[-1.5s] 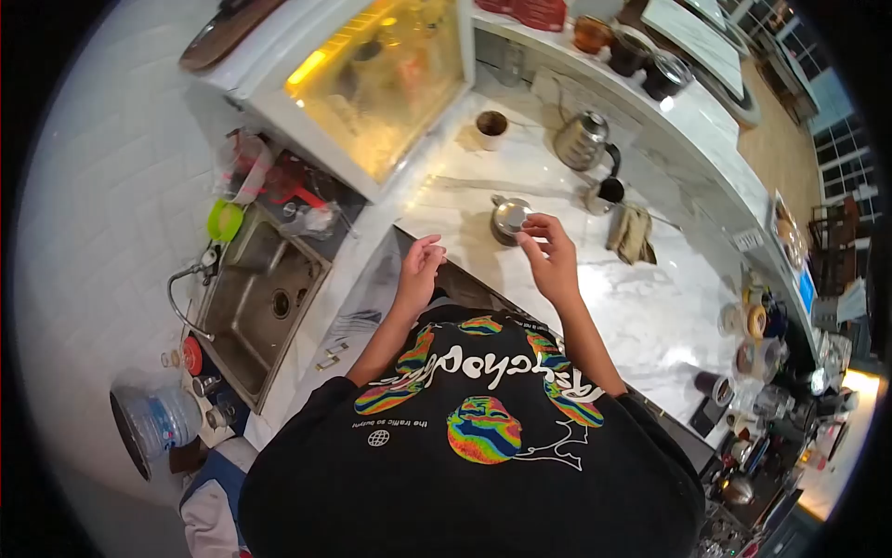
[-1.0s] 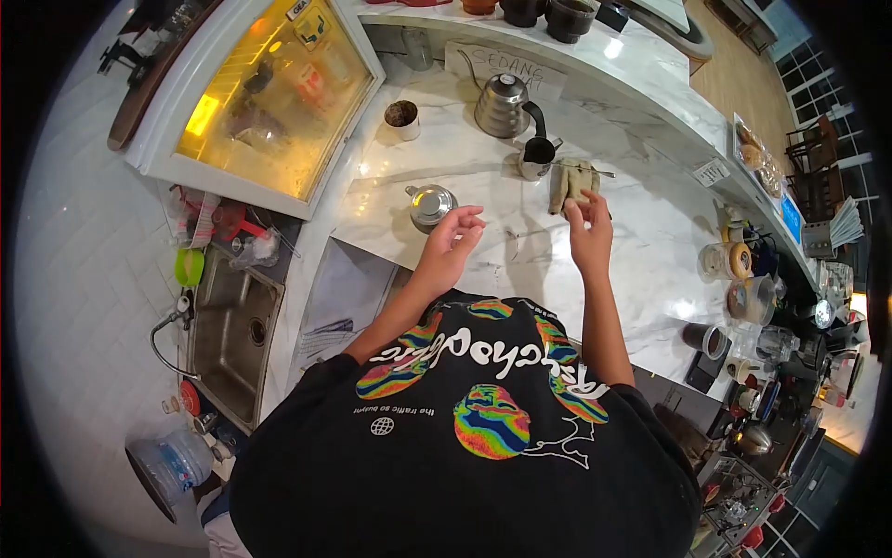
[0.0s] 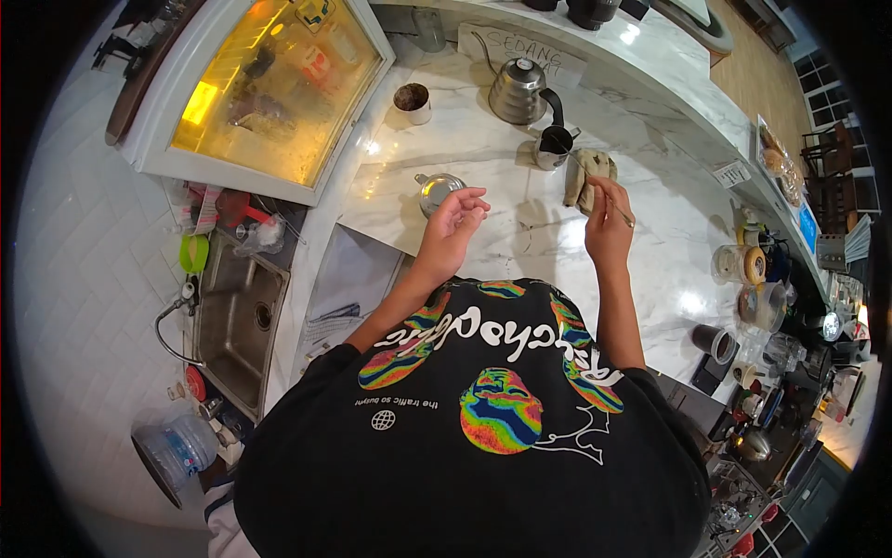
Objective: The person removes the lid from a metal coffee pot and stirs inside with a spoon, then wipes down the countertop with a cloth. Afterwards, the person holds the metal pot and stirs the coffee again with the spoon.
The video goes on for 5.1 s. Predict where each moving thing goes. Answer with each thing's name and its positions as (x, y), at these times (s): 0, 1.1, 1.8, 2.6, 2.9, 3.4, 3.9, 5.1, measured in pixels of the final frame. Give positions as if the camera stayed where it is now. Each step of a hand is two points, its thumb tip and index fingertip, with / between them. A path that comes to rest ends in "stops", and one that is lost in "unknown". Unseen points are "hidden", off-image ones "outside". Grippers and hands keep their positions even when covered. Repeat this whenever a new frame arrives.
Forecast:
round metal lid: (440, 193) (455, 198) (404, 178) (419, 191) (420, 191) (420, 193) (420, 194) hidden
long metal bar spoon: (602, 190) (567, 231) (509, 243) (497, 250) (494, 247) (491, 256) (481, 250) (486, 256)
left hand: (480, 211)/(483, 194) (443, 224)/(453, 179) (401, 195)/(391, 159) (413, 205)/(410, 174) stops
right hand: (598, 187)/(591, 178) (572, 259)/(558, 241) (486, 260)/(478, 247) (462, 254)/(454, 237) (457, 248)/(448, 232) (458, 255)/(450, 239) (448, 248)/(441, 228) (451, 247)/(446, 229)

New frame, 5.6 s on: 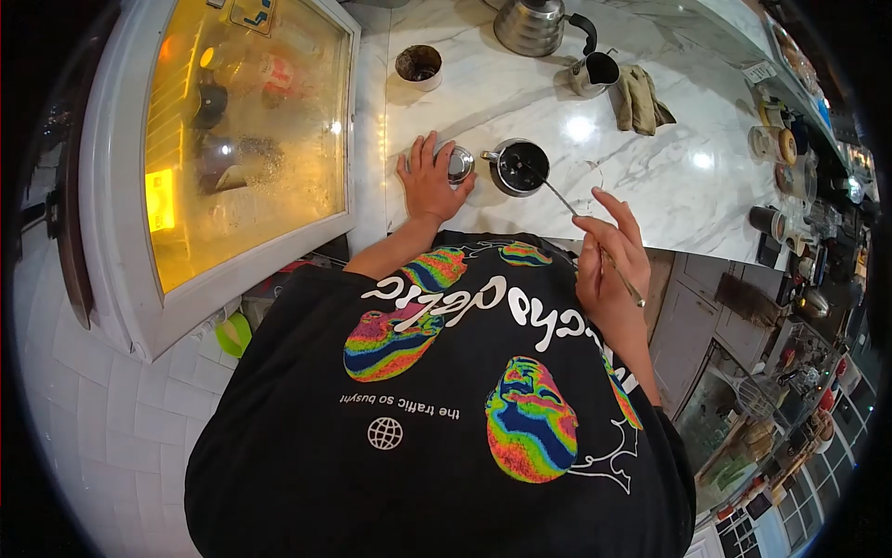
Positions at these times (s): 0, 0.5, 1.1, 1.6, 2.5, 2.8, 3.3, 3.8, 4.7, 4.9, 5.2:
round metal lid: (457, 163) (458, 163) (457, 163) (458, 163) (458, 163) (458, 163) (457, 162) (456, 162) (480, 215) (479, 222) (475, 215)
long metal bar spoon: (580, 219) (586, 218) (580, 216) (570, 219) (565, 223) (568, 223) (577, 219) (581, 232) (621, 249) (632, 248) (659, 232)
right hand: (591, 242)/(582, 223) (593, 240)/(585, 219) (585, 238)/(579, 217) (584, 246)/(575, 223) (575, 246)/(568, 227) (581, 246)/(572, 229) (585, 240)/(578, 222) (598, 249)/(585, 234) (638, 249)/(621, 241) (648, 246)/(630, 237) (675, 229)/(651, 218)

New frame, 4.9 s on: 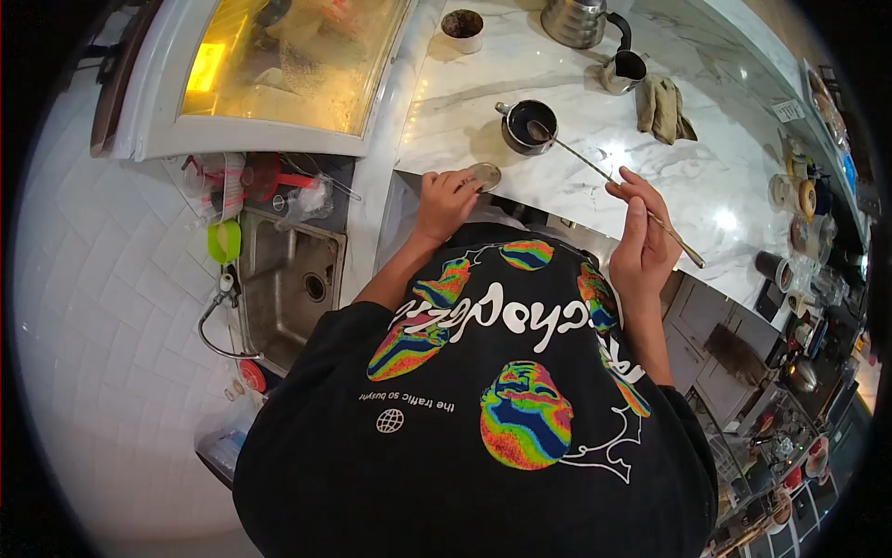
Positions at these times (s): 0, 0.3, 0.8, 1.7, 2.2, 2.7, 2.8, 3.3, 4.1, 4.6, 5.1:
round metal lid: (482, 177) (477, 156) (527, 120) stops
long metal bar spoon: (615, 183) (643, 171) (682, 143) (713, 121) (685, 92) stops
stained beige cloth: (663, 109) (663, 109) (663, 109) (663, 109) (663, 109) (663, 109) (663, 109) (656, 108) (583, 181) (663, 167) (558, 201)
left hand: (474, 197)/(478, 184) (467, 168)/(468, 162) (524, 138)/(528, 133) (536, 150)/(536, 137) (536, 151)/(538, 129) (543, 158)/(515, 113) (531, 159)/(486, 114) (474, 144)/(457, 120) stops
right hand: (635, 198)/(619, 188) (665, 187)/(643, 175) (722, 165)/(699, 150) (735, 135)/(720, 123) (691, 88)/(677, 85) (671, 93)/(666, 88) (665, 107)/(666, 100) (641, 101)/(661, 75) (577, 197)/(577, 168) (662, 167)/(673, 150) (549, 214)/(555, 192)

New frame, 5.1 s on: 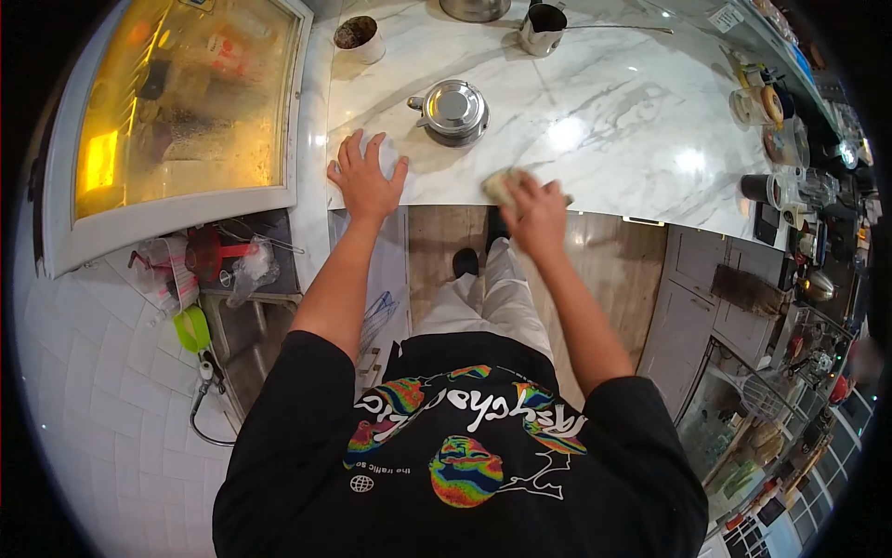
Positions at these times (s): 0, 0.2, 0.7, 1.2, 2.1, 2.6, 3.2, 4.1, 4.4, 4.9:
stained beige cloth: (513, 190) (524, 212) (552, 174) (628, 142) (550, 98) (478, 200) (391, 135) (354, 116) (341, 180) (451, 244)
left hand: (404, 161)/(381, 136) (403, 161)/(381, 135) (401, 163)/(381, 138) (401, 161)/(381, 136) (398, 162)/(381, 137) (378, 186)/(358, 165) (347, 279)/(334, 259) stops
right hand: (507, 208)/(506, 181) (520, 228)/(524, 202) (546, 187)/(551, 160) (618, 147)/(628, 126) (553, 117)/(552, 92) (479, 214)/(487, 186) (390, 133)/(388, 112) (365, 125)/(353, 105) (355, 192)/(337, 176) (452, 248)/(449, 226)

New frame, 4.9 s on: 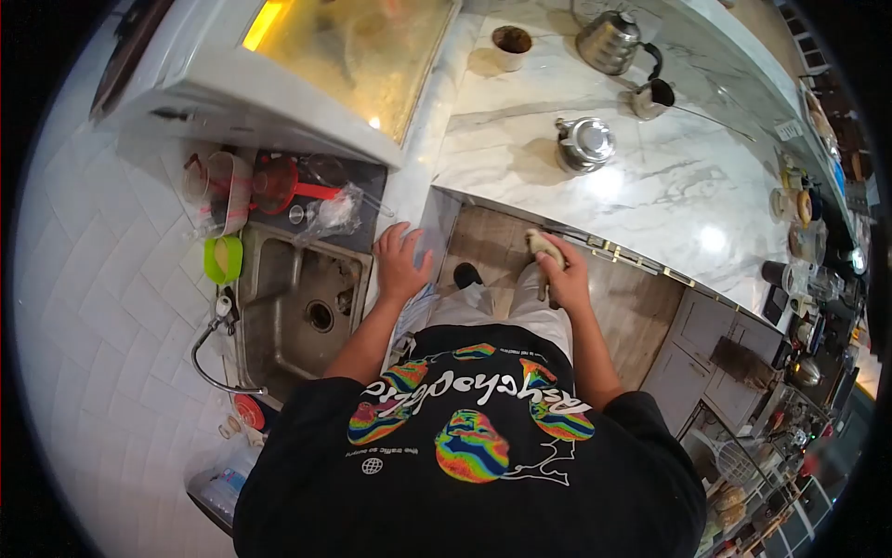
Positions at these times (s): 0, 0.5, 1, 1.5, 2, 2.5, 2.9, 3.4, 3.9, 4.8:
round metal lid: (594, 139) (594, 139) (594, 139) (588, 139) (629, 120) (591, 115) stops
long metal bar spoon: (708, 119) (708, 119) (708, 119) (708, 119) (708, 119) (708, 119) (708, 119) (700, 117) (739, 141) (677, 159)
stained beige cloth: (544, 250) (633, 161) (631, 172) stops
left hand: (427, 254)/(420, 232) (474, 230)/(455, 205) (566, 172)/(540, 131) (544, 163)/(527, 131) (538, 162)/(526, 134) (525, 150)/(516, 122) (525, 148)/(519, 122) (536, 145)/(533, 120) stops
right hand: (541, 254)/(542, 235) (623, 171)/(636, 148) (626, 160)/(638, 122) (590, 167)/(578, 111) (619, 132)/(631, 103) (584, 129)/(588, 105) (641, 126)/(649, 120) (693, 107)/(686, 104) (747, 143)/(734, 133) (669, 153)/(659, 140)

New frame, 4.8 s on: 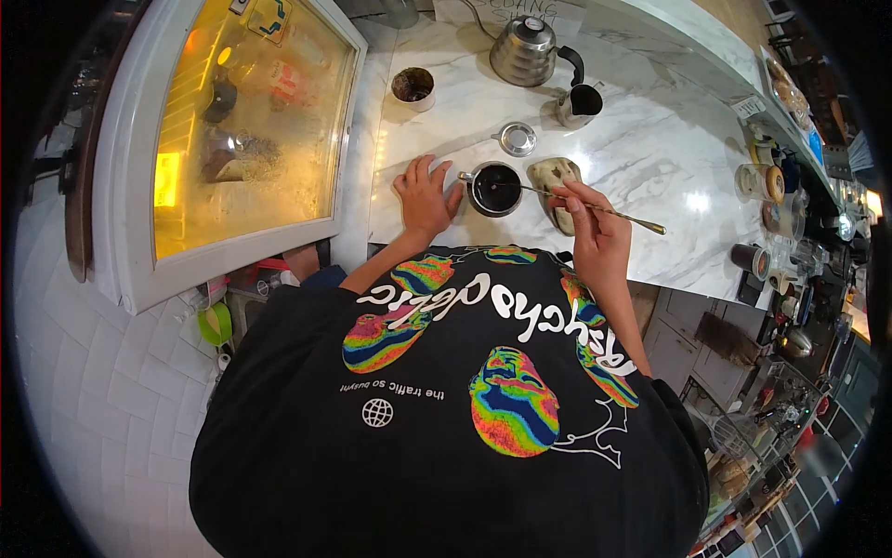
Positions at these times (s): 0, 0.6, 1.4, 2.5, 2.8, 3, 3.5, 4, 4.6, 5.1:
long metal bar spoon: (580, 204) (559, 212) (549, 217) (551, 227) (547, 225) stops
right hand: (569, 200)/(560, 184) (556, 219)/(545, 196) (552, 233)/(538, 213) (550, 233)/(532, 203) (548, 229)/(530, 202) (543, 237)/(525, 205) (540, 232)/(518, 203) (544, 231)/(526, 207) (542, 233)/(523, 212) (539, 229)/(520, 205)

